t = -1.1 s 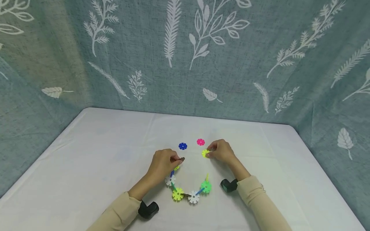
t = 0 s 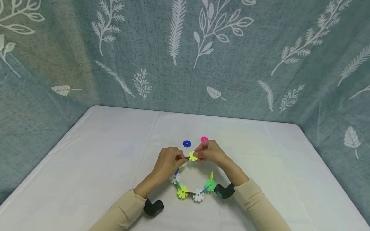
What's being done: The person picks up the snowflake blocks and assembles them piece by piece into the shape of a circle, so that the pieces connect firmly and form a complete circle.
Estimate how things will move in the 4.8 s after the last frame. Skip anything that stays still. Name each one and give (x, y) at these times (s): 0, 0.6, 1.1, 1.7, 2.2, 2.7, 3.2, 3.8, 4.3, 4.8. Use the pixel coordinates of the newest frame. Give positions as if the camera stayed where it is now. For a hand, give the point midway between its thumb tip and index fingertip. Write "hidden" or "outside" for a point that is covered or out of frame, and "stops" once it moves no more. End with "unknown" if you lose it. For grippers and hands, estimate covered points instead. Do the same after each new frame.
curved chain of multicolored snowflake blocks: (183, 191) (185, 197) (185, 198) (185, 198) (185, 197) (188, 198) (193, 196) (193, 195) (189, 190) (191, 191)
yellow snowflake block: (193, 157) (189, 159) (185, 161) (185, 159) (185, 158) (186, 159) (184, 160) (179, 164) (174, 163) (177, 162)
pink snowflake block: (204, 139) (204, 139) (204, 139) (205, 142) (192, 156) (191, 156) (187, 158) (183, 157) (177, 155) (181, 154)
dark blue snowflake block: (187, 144) (187, 144) (187, 144) (187, 144) (187, 144) (187, 144) (187, 144) (187, 144) (186, 144) (188, 151)
left hand: (179, 160) (179, 156) (175, 158) (174, 157) (175, 158) (175, 158) (174, 158) (174, 159) (170, 156) (172, 156)
right hand: (187, 153) (184, 153) (197, 136) (199, 140) (187, 155) (185, 155) (182, 155) (186, 145) (180, 142) (183, 147)

